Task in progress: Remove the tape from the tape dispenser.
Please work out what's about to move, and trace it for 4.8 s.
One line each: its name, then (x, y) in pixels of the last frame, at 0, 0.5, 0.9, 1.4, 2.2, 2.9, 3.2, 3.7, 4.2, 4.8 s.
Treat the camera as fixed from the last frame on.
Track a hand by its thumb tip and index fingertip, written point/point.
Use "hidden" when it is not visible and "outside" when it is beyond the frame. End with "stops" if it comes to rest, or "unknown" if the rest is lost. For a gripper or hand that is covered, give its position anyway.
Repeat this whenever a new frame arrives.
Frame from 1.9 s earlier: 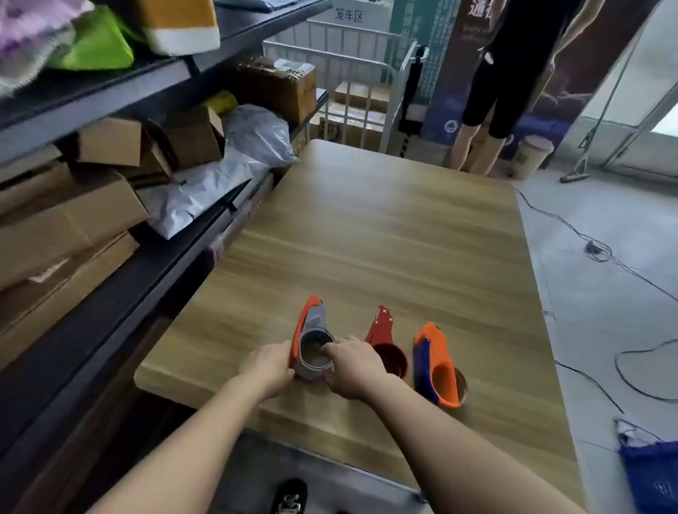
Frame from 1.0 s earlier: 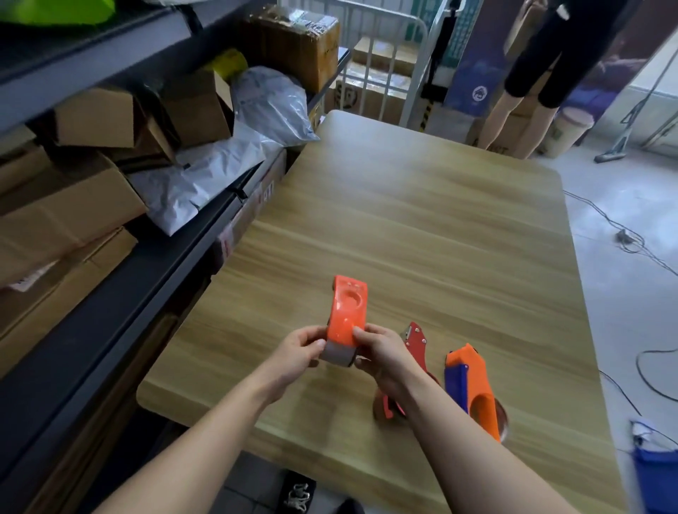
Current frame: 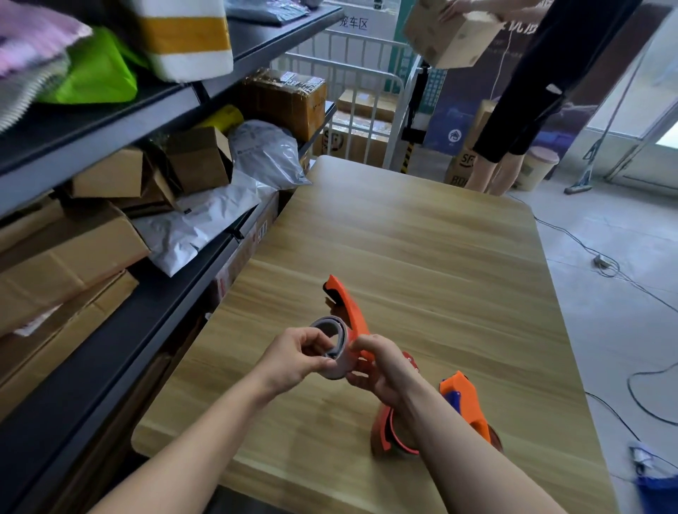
gray and orange tape dispenser: (345, 321) (352, 321) (349, 324) (374, 318) (374, 323) (371, 317) (372, 311) (363, 308) (361, 305) (342, 306)
white nearly empty tape roll: (333, 347) (333, 346) (333, 351) (356, 337) (356, 331) (352, 327) (351, 328) (343, 326) stops
left hand: (334, 367)/(333, 352) (336, 366)/(337, 309) (337, 380)/(336, 322) (353, 345)/(350, 330) (357, 349)/(352, 311) (356, 329)/(352, 313) (348, 315)/(353, 317) (349, 313)/(351, 313) (350, 309)/(352, 314) (342, 320)/(346, 313)
right hand: (343, 348)/(344, 340) (354, 356)/(343, 341) (356, 364)/(345, 344) (363, 338)/(364, 330) (363, 320)/(353, 320) (362, 326)/(355, 323) (360, 329)/(358, 324) (351, 335)/(346, 317) (364, 315)/(347, 313) (357, 325)/(338, 311)

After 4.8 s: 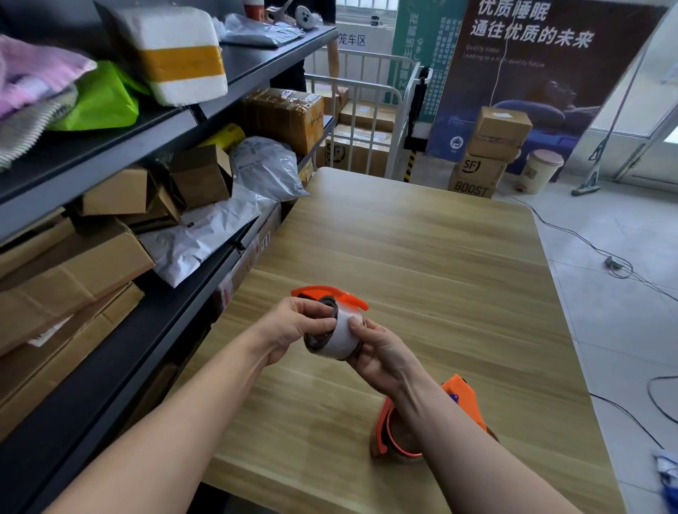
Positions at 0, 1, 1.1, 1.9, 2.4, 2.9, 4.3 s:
gray and orange tape dispenser: (333, 309) (348, 315) (353, 313) (353, 316) (339, 329) (332, 351) (334, 358)
red tape dispenser: (393, 427) (393, 427) (393, 427) (393, 427) (393, 427) (393, 427) (404, 389)
white nearly empty tape roll: (335, 330) (333, 328) (333, 326) (294, 298) (301, 287) stops
left hand: (334, 324)/(338, 317) (347, 327)/(332, 298) (344, 327)/(331, 296) (303, 312)/(292, 277) (308, 301)/(304, 271) (311, 304)/(312, 267) (381, 395)/(386, 399)
right hand: (346, 327)/(330, 316) (354, 298)/(336, 311) (356, 298)/(343, 313) (346, 338)/(342, 341) (326, 379)/(333, 372) (310, 385)/(327, 388) (413, 396)/(406, 409)

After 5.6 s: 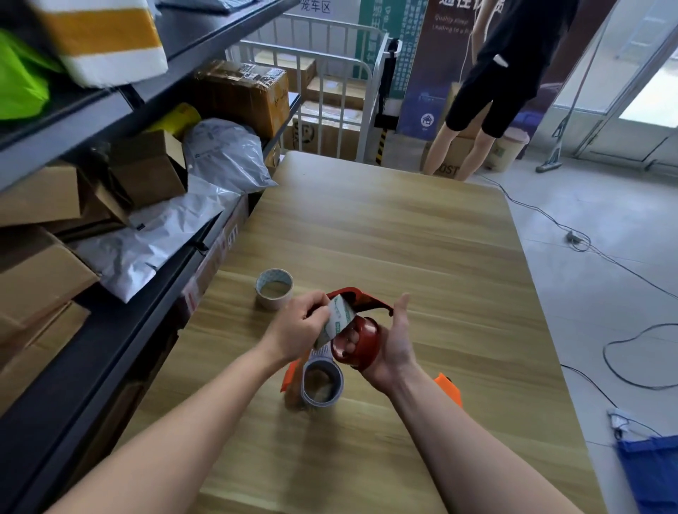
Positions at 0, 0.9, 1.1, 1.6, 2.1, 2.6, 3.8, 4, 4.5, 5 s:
red tape dispenser: (358, 326) (346, 313) (346, 314) (344, 309) (351, 309) (376, 345) (390, 426) stops
orange and blue tape dispenser: (449, 392) (449, 392) (449, 392) (449, 392) (449, 392) (449, 392) (452, 418) (455, 405) (443, 345) (432, 326)
printed whitish nearly empty tape roll: (336, 319) (287, 286) (275, 285) (274, 272) (277, 273) (282, 280) stops
thin yellow-green tape roll: (478, 446) (478, 446) (478, 446) (478, 446) (478, 446) (478, 446) hidden hidden (436, 360) (421, 340)
left hand: (329, 308)/(326, 323) (281, 290)/(284, 294) (273, 287)/(277, 289) (274, 280)/(275, 282) (276, 285)/(276, 285) (354, 330)/(358, 314) (406, 403)/(397, 384) (412, 402)/(405, 384) (439, 367)/(433, 359) (417, 352)/(426, 351)
right hand: (405, 292)/(345, 320) (373, 276)/(339, 310) (359, 283)/(346, 309) (332, 320)/(342, 324) (340, 323)/(345, 321) (362, 372)/(368, 365) (439, 450)/(456, 449) (449, 430)/(457, 431) (457, 353)/(442, 353) (434, 334)/(424, 337)

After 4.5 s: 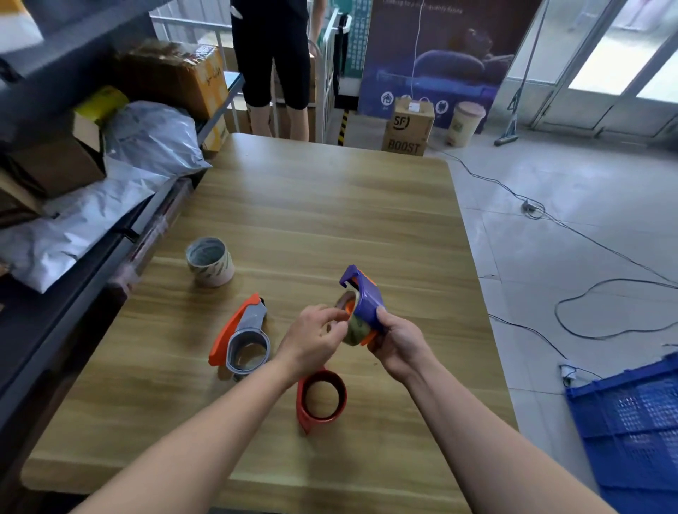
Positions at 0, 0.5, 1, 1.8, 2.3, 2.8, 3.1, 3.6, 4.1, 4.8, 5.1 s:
gray and orange tape dispenser: (244, 339) (244, 339) (244, 339) (244, 339) (244, 339) (244, 339) (244, 339) (244, 339) (249, 343) (243, 373) (241, 386)
orange and blue tape dispenser: (362, 305) (345, 287) (340, 281) (286, 278) (285, 278) (319, 287) (355, 328) (374, 370) stops
thin yellow-green tape roll: (353, 319) (334, 300) (285, 272) (206, 238) (208, 245) stops
left hand: (350, 323)/(350, 318) (329, 312)/(340, 310) (286, 285)/(290, 283) (211, 249)/(212, 244) (209, 257)/(209, 259) (289, 292)/(295, 264) (329, 360)/(347, 328) (330, 372)/(336, 346) (260, 375)/(267, 369) (246, 414)/(240, 401) (176, 444)/(168, 433)
right hand: (374, 311)/(361, 313) (344, 293)/(340, 298) (340, 296)/(341, 299) (296, 291)/(303, 277) (293, 291)/(299, 277) (325, 305)/(331, 284) (359, 357)/(362, 331) (374, 405)/(377, 377) (358, 407)/(366, 380) (333, 404)/(338, 381) (276, 436)/(275, 394)

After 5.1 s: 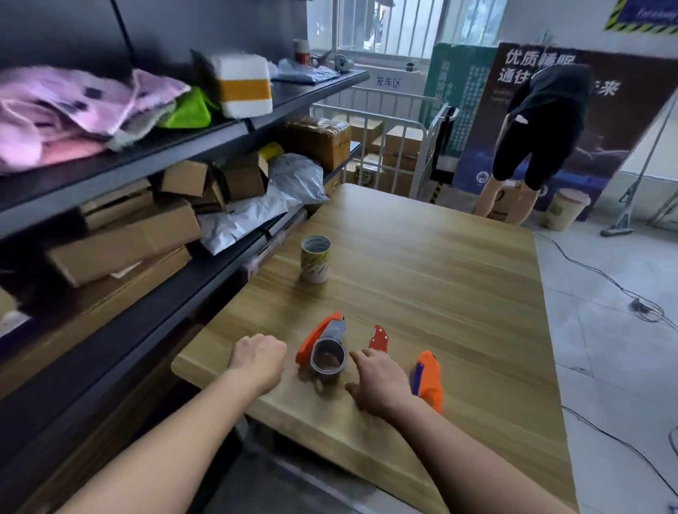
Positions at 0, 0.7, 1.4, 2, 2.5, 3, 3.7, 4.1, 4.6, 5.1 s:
left hand: (281, 357)/(276, 351) (10, 457)/outside unknown
right hand: (346, 379)/(349, 352) (118, 448)/(124, 398) unknown

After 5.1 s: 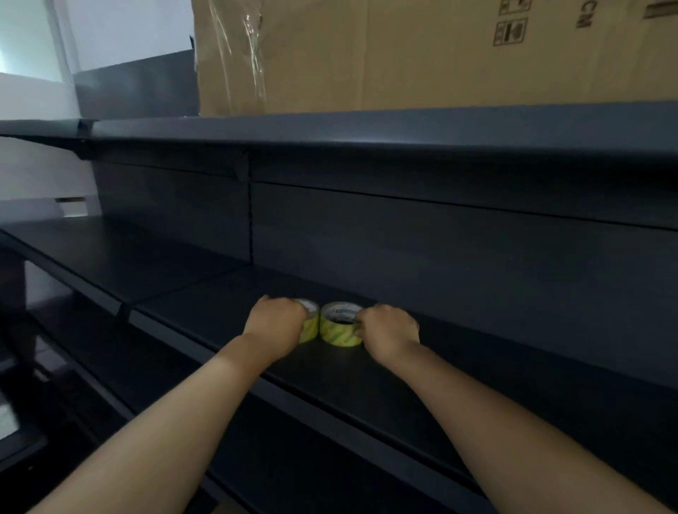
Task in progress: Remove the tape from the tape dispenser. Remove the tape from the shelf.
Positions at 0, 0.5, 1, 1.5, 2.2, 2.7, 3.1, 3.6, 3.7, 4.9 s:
yellow striped tape roll: (302, 320) (336, 306) (478, 336) outside hidden hidden hidden hidden hidden hidden
yellow striped tape roll: (342, 323) (390, 317) (562, 365) outside hidden hidden hidden hidden hidden hidden
yellow striped tape roll: (390, 327) (452, 328) (670, 405) hidden hidden hidden hidden hidden hidden hidden
left hand: (295, 317)/(299, 321) (311, 345)/(327, 343) (468, 365)/(484, 375) outside unknown
right hand: (363, 321)/(362, 321) (427, 353)/(415, 341) (651, 447)/(620, 422) unknown

